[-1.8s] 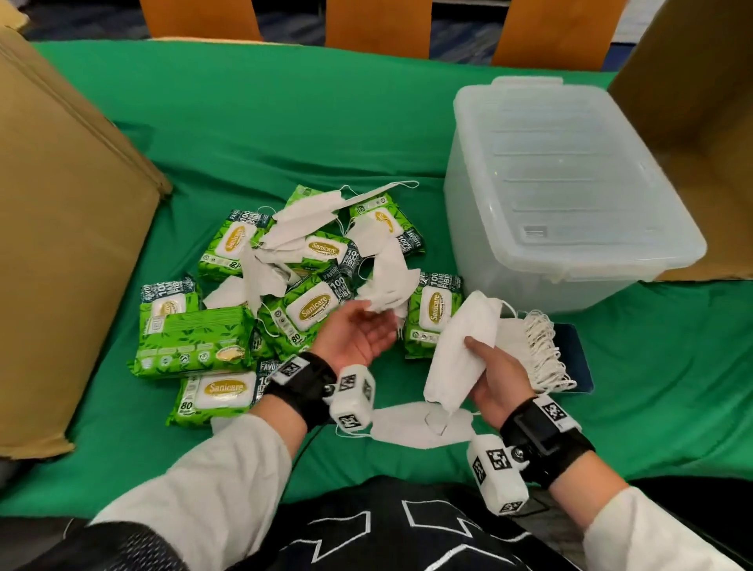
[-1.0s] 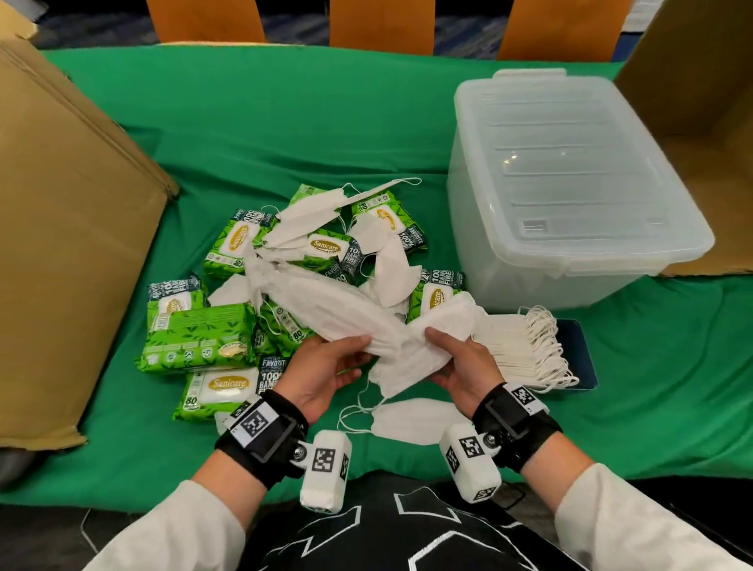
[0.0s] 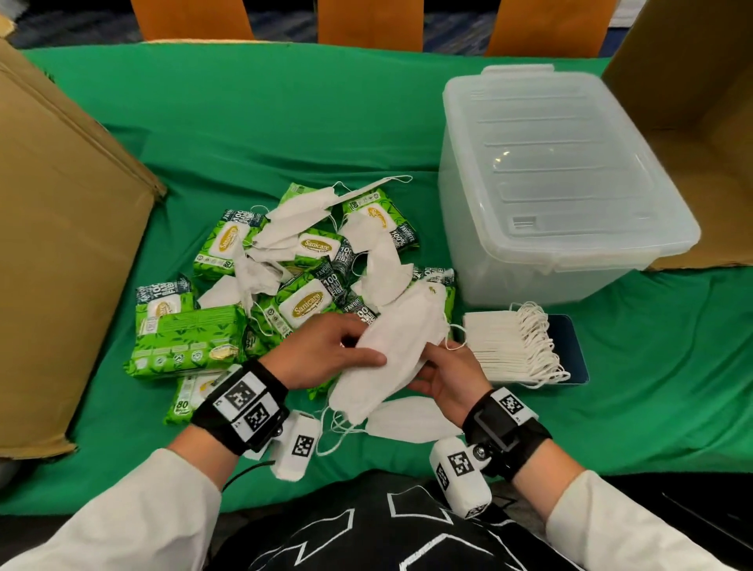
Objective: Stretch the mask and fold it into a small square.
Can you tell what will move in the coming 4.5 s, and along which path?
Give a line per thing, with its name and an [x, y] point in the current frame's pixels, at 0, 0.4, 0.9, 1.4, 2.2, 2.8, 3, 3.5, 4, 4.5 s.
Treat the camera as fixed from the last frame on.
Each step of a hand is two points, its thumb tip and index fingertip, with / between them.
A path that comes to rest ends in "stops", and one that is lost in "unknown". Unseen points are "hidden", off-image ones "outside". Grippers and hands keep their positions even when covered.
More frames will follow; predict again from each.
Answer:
white face mask: [389, 351] [390, 367] [384, 375] [378, 403] [417, 378] [412, 411] [411, 416] [419, 417] stops
left hand: [386, 359]/[384, 352] [383, 361]/[377, 356] [378, 363]/[367, 357] [375, 388]/[370, 387] [323, 354]/[318, 365] [318, 378]/[314, 388] [330, 397]/[329, 406] [341, 400]/[343, 408] [341, 406]/[342, 411] [338, 408]/[334, 411]
right hand: [410, 344]/[404, 334] [420, 349]/[409, 344] [433, 332]/[411, 339] [435, 351]/[433, 355] [508, 358]/[523, 370] [512, 408]/[509, 405] [501, 405]/[500, 398] [502, 415]/[507, 407] stops

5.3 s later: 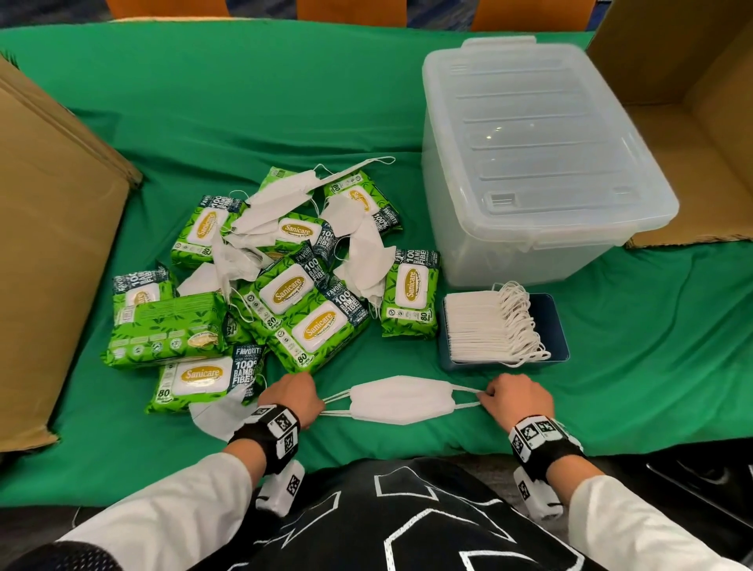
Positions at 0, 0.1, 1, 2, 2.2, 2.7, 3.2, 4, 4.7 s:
white face mask: [369, 252] [369, 252] [369, 252] [369, 252] [369, 252] [347, 218] [362, 165] [363, 260] [368, 296]
white face mask: [272, 212] [272, 212] [272, 212] [272, 212] [272, 212] [285, 202] [285, 212] [292, 218] [318, 294]
left hand: [313, 402]/[306, 404] [313, 401]/[305, 399] [318, 404]/[317, 408] [320, 353]/[323, 322] [315, 343]/[318, 323] [272, 212]/[266, 192] [263, 215]/[260, 212] [264, 212]/[269, 213] [299, 300]/[299, 278]
right hand: [480, 392]/[491, 395] [479, 393]/[495, 397] [474, 395]/[473, 397] [371, 231]/[366, 228] [365, 226]/[367, 222] [359, 202]/[355, 200] [371, 166]/[366, 150] [370, 232]/[370, 238] [367, 280]/[370, 277]

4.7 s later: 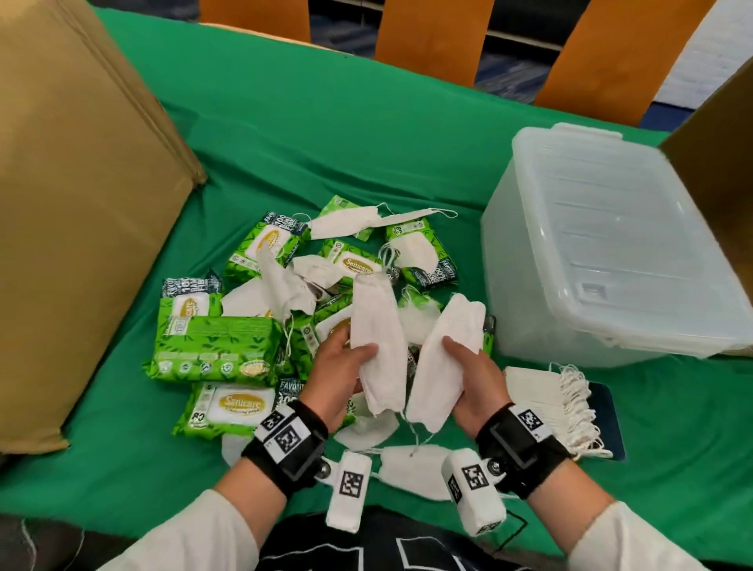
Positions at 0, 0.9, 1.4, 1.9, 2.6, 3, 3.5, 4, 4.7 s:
white face mask: [379, 341] [465, 412] [456, 425] [431, 423] [427, 448] [442, 430] [440, 470] [435, 470] [431, 471]
left hand: [372, 350]/[374, 327] [473, 410]/[476, 398] [468, 395]/[469, 395] [434, 432]/[439, 404] [363, 475]/[368, 465] [327, 385]/[327, 389] [359, 439]/[359, 443] [360, 447]/[362, 450] [351, 447]/[359, 449]
right hand: [445, 344]/[442, 338] [496, 441]/[482, 424] [483, 478]/[476, 443] [495, 385]/[479, 381] [519, 389]/[537, 410] [544, 440]/[553, 455] [533, 463]/[540, 477] [519, 466]/[520, 473] [514, 476]/[519, 474]

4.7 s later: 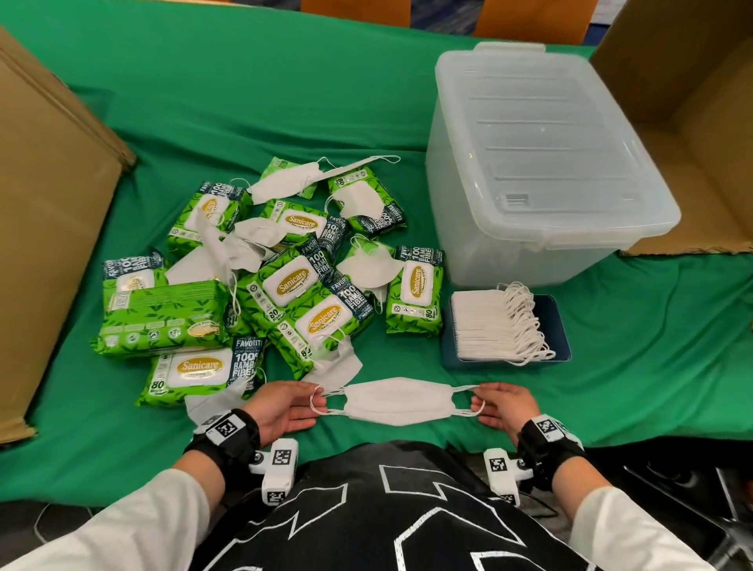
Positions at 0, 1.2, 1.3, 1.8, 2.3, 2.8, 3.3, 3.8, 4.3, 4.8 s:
white face mask: [286, 181] [286, 181] [286, 181] [286, 181] [289, 178] [298, 185] [270, 143] [318, 249] [327, 292] [340, 295]
white face mask: [349, 166] [349, 166] [349, 166] [349, 166] [332, 177] [337, 184] [349, 146] [363, 257] [377, 280] hidden
white face mask: [228, 248] [228, 248] [232, 250] [277, 221] [296, 210] stops
left hand: [314, 389]/[322, 391] [229, 248]/[224, 255] [215, 237]/[212, 242] [252, 229]/[258, 213] [271, 193]/[266, 182] [271, 195]/[259, 181] [257, 150]/[261, 151] [304, 260]/[309, 242] [302, 296]/[309, 281] [338, 310]/[335, 300]
right hand: [475, 392]/[479, 389] [398, 270]/[405, 276] [382, 246]/[389, 250] [341, 175]/[346, 163] [339, 182]/[339, 164] [351, 187]/[352, 175] [335, 152]/[336, 146] [351, 250]/[361, 227] [373, 286]/[369, 284] [354, 308]/[347, 290]

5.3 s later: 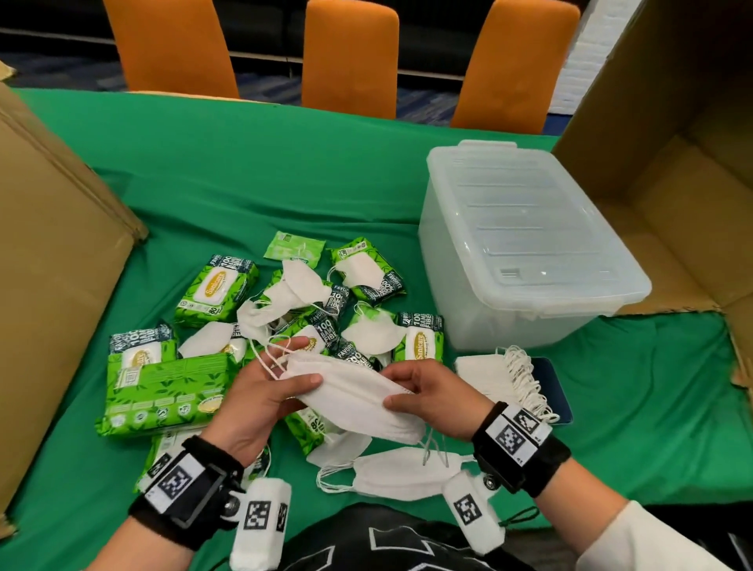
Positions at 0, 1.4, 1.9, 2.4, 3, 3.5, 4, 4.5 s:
white face mask: [353, 397] [402, 452] [409, 473] stops
left hand: [324, 379]/[312, 347] [285, 418]/[283, 425] [320, 464]/[321, 466] [329, 466]/[329, 468] [344, 473]/[323, 476] [321, 473]/[313, 477] [327, 479]/[312, 481] [334, 477]/[309, 474]
right hand: [384, 400]/[369, 385] [507, 441]/[507, 428] [487, 460]/[490, 460] [484, 459]/[488, 457] [476, 471]/[488, 457] [491, 468]/[491, 464] [487, 471]/[488, 462] [479, 473]/[487, 468]

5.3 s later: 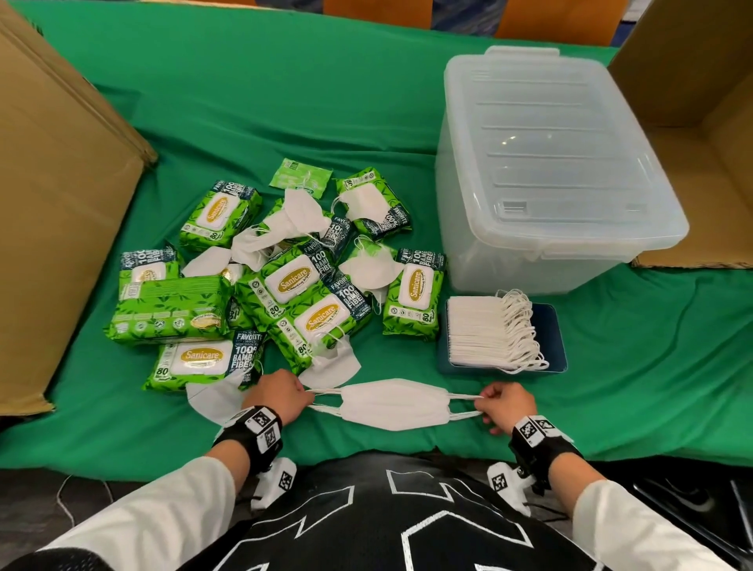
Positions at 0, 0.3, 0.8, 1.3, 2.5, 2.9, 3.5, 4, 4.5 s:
white face mask: [394, 404] [395, 404] [398, 404] [402, 401] [392, 397] [393, 399] [366, 376] [382, 381] [377, 395]
left hand: [313, 396]/[300, 400] [318, 397]/[298, 399] [299, 399]/[289, 401] [320, 404]/[314, 399] [289, 387]/[293, 398] [283, 393]/[277, 399] [247, 345]/[257, 332] [287, 358]/[278, 363] [280, 378]/[271, 366]
right hand: [477, 406]/[480, 407] [470, 407]/[480, 407] [484, 406]/[488, 399] [480, 407]/[482, 399] [486, 405]/[491, 410] [490, 397]/[500, 414] [472, 402]/[486, 413] [486, 407]/[482, 419] [482, 405]/[488, 421]

